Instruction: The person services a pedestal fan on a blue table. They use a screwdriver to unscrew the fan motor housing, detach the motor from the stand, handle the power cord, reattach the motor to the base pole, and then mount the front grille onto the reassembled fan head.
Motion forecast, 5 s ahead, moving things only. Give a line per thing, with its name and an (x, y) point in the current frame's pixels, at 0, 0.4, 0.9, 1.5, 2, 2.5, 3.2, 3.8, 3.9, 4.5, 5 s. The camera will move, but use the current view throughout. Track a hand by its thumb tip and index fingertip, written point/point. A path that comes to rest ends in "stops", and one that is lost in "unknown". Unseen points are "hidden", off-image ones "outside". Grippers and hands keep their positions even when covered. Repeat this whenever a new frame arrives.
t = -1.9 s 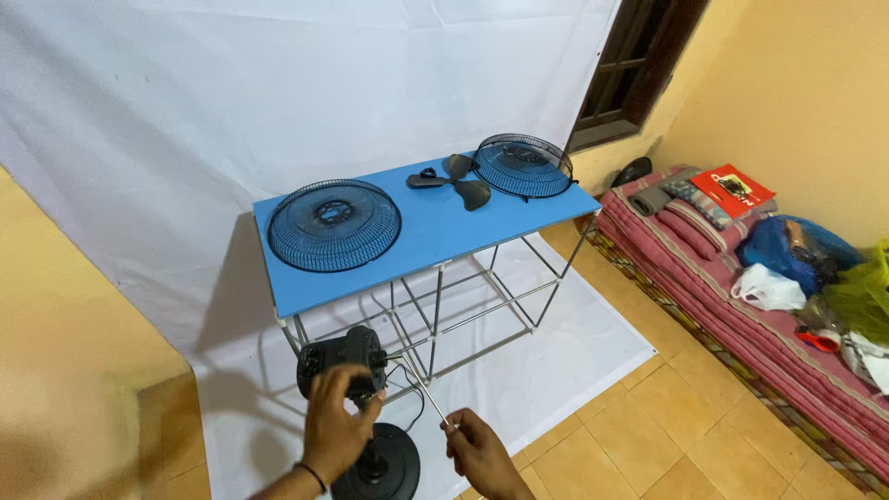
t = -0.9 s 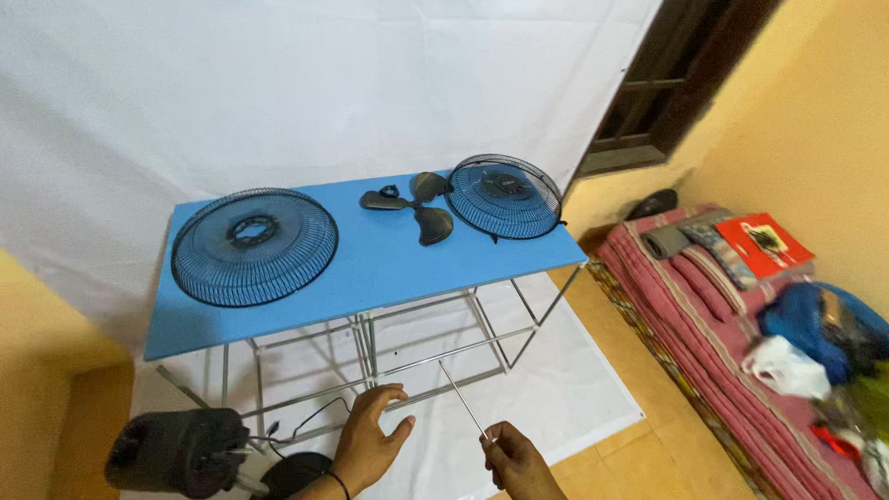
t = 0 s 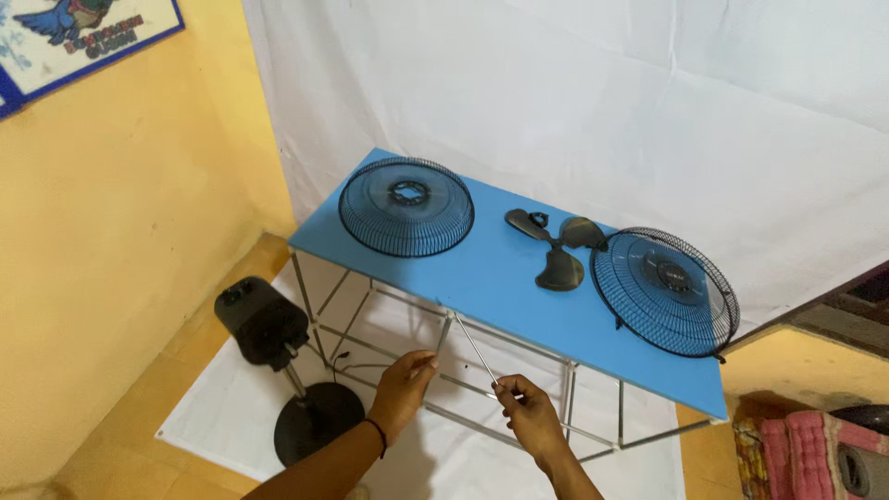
screwdriver with black and yellow handle: (489, 372) (505, 350) (537, 307) (495, 227) (479, 214) (478, 218) (519, 217) (604, 338) (599, 361) (557, 400) (532, 392)
black wire rear grille with open hub: (407, 200) (407, 200) (407, 200) (407, 200) (410, 205) (409, 207) (432, 206) (486, 331) (480, 359) (433, 412) (402, 412)
left hand: (442, 354)/(442, 347) (438, 336)/(439, 332) (475, 299)/(462, 292) (388, 227)/(360, 221) (385, 193)/(339, 180) (383, 201)/(341, 196) (397, 201)/(364, 192) (417, 333)/(385, 312) (410, 364)/(375, 335) (349, 432)/(327, 398) (278, 420)/(295, 393)
right hand: (493, 383)/(490, 390) (508, 356)/(506, 359) (540, 307)/(540, 307) (484, 229)/(491, 236) (460, 206)/(476, 218) (459, 210)/(467, 221) (489, 209)/(498, 221) (565, 346)/(585, 318) (560, 372)/(579, 340) (537, 398)/(532, 405) (541, 384)/(505, 394)

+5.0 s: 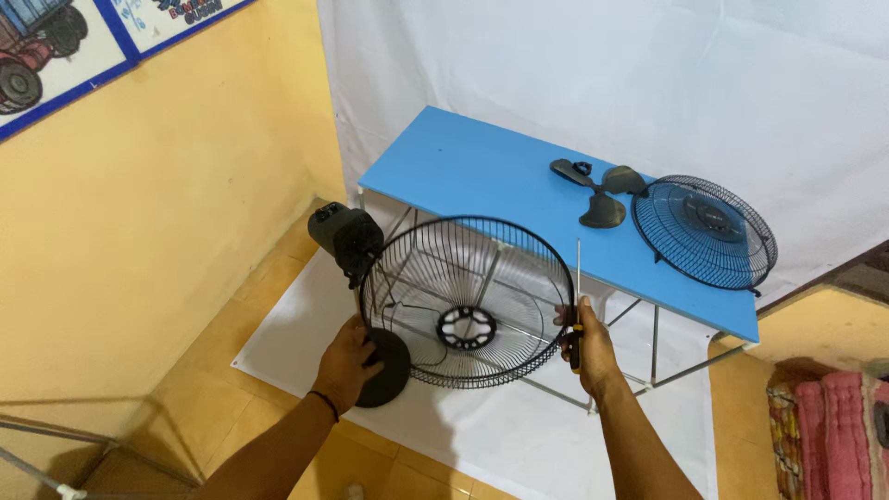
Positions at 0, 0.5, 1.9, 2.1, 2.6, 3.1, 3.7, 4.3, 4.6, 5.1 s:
screwdriver with black and yellow handle: (578, 306) (589, 312) (517, 269) (491, 248) (463, 215) (447, 195) (438, 192) (438, 196) (441, 198) (447, 214)
black wire rear grille with open hub: (465, 314) (468, 350) (419, 317) (400, 299) (374, 266) (369, 255) stops
left hand: (365, 312)/(373, 300) (363, 319)/(379, 302) (338, 343)/(326, 305) (325, 333)/(311, 302) (305, 310)/(293, 277) (305, 306)/(291, 276) (301, 302)/(282, 270) (302, 305)/(284, 265) (304, 308)/(284, 265) (325, 315)/(287, 276)
right hand: (587, 296)/(552, 310) (584, 310)/(568, 299) (498, 276)/(508, 271) (476, 255)/(484, 261) (447, 220)/(458, 227) (433, 204)/(442, 209) (426, 203)/(435, 207) (424, 206)/(433, 211) (425, 207)/(431, 211) (430, 214)/(439, 207)

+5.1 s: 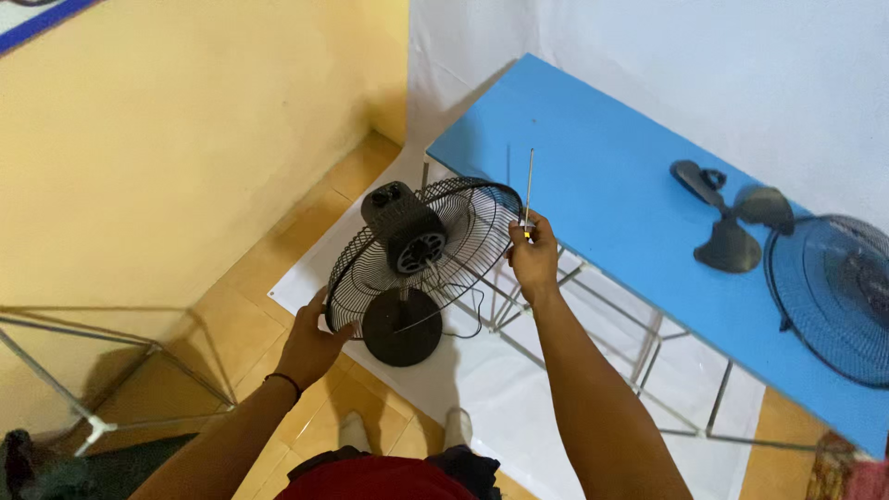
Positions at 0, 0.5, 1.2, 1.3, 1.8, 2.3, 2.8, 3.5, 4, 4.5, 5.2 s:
screwdriver with black and yellow handle: (528, 215) (473, 279) (467, 283) (463, 284) (462, 282) (474, 304) (522, 362) (640, 472) outside outside (699, 497)
black wire rear grille with open hub: (421, 254) (427, 263) (433, 278) (430, 277) (431, 277) (448, 306) (492, 348) (608, 442) (632, 472) (644, 474) (673, 457)
black pedestal fan motor and stand: (403, 226) (403, 226) (409, 233) (408, 231) (413, 230) (437, 256) (495, 298) (621, 392) (658, 420) (680, 429) (714, 444)
left hand: (369, 316)/(333, 263) (345, 303)/(333, 274) (402, 184)/(414, 206) (411, 187)/(425, 216) (425, 192)/(435, 223) (449, 217)/(453, 244) (517, 259)/(507, 283) (653, 354)/(626, 376) (699, 396)/(665, 417) (717, 404)/(676, 416) (722, 388)/(724, 400)
right hand: (508, 214)/(519, 202) (451, 272)/(448, 294) (432, 266)/(449, 263) (428, 265)/(447, 260) (437, 257)/(444, 262) (452, 287)/(460, 292) (503, 336)/(508, 346) (622, 436)/(623, 448) (650, 463)/(647, 470) (666, 471)/(658, 479) (709, 449)/(708, 466)

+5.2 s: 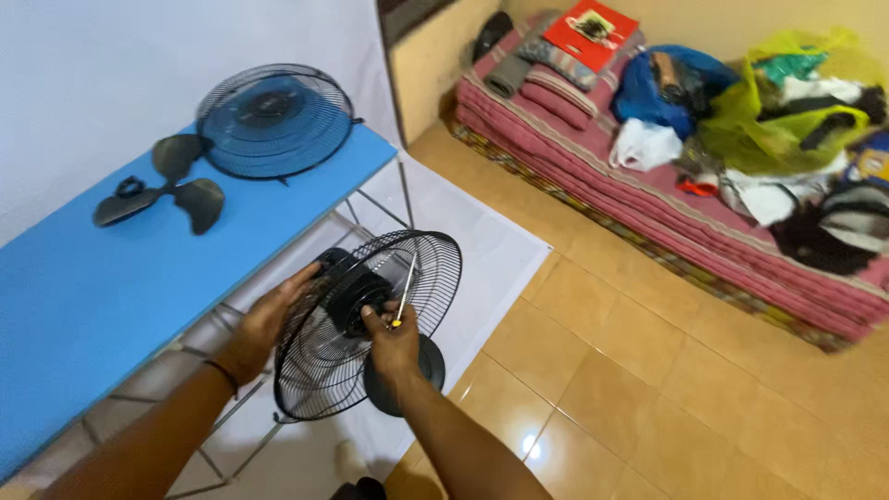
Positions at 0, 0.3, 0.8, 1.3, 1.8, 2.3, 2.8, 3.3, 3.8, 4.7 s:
screwdriver with black and yellow handle: (401, 306) (399, 303) (395, 303) (394, 306) (397, 312) (397, 312) (402, 313) (407, 312) (473, 308) (234, 213)
left hand: (294, 277)/(325, 264) (334, 309)/(337, 280) (322, 307)/(339, 282) (320, 314)/(328, 291) (328, 313)/(330, 292) (332, 303)/(329, 282) (296, 271)/(332, 274) (257, 278)/(310, 266) (262, 280)/(292, 274) (241, 247)/(261, 244)
right hand: (359, 292)/(381, 289) (353, 287)/(381, 277) (338, 307)/(373, 282) (336, 308)/(375, 285) (342, 312)/(386, 280) (343, 311)/(388, 280) (350, 316)/(393, 284) (357, 315)/(396, 286) (479, 307)/(456, 315) (219, 228)/(238, 228)

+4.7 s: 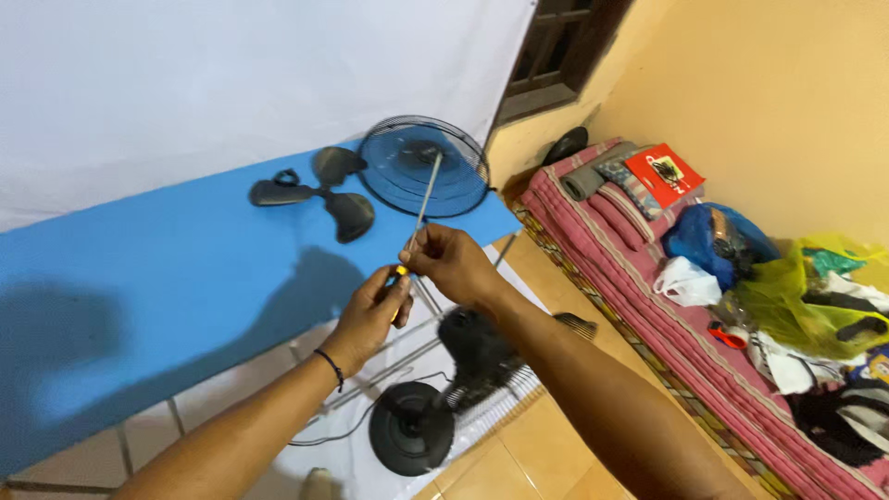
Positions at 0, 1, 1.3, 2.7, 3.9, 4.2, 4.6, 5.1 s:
screwdriver with black and yellow handle: (413, 242) (227, 281) (231, 287) (363, 263) (424, 444) (437, 432) (437, 424) (454, 402)
black plastic ring nut: (286, 179) (286, 179) (291, 182) (503, 265) (517, 397) (513, 389) stops
left hand: (408, 274)/(416, 275) (221, 299)/(210, 301) (224, 307)/(213, 309) (378, 289)/(380, 291) (436, 451)/(411, 463) (453, 437)/(435, 440) (450, 432)/(446, 428) (467, 412)/(457, 406)
right hand: (399, 251)/(410, 256) (312, 213)/(314, 204) (296, 197)/(299, 188) (478, 277)/(491, 247) (481, 395)/(494, 361) (480, 382)/(497, 352) (476, 376)/(495, 349) (477, 372)/(487, 357)

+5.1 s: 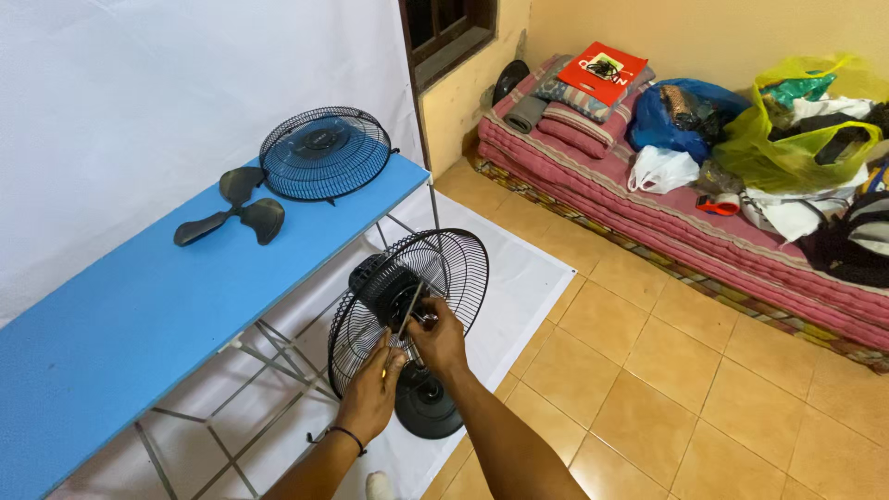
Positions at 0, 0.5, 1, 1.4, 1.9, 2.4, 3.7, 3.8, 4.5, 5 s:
screwdriver with black and yellow handle: (393, 349) (402, 349) (396, 351) (397, 342) (393, 348) (391, 353) (323, 351) (328, 350) (341, 335) (334, 336)
left hand: (403, 352)/(403, 352) (413, 353)/(409, 346) (404, 354)/(400, 355) (404, 346)/(399, 347) (402, 353)/(395, 350) (395, 360)/(391, 356) (355, 357)/(328, 348) (352, 362)/(335, 342) (354, 355)/(344, 332) (358, 350)/(340, 346)
right hand: (404, 316)/(417, 301) (413, 297)/(424, 298) (400, 313)/(423, 296) (399, 302)/(412, 314) (400, 319)/(416, 292) (402, 298)/(412, 310) (398, 319)/(421, 287) (402, 316)/(424, 291) (407, 319)/(418, 294) (408, 297)/(428, 303)

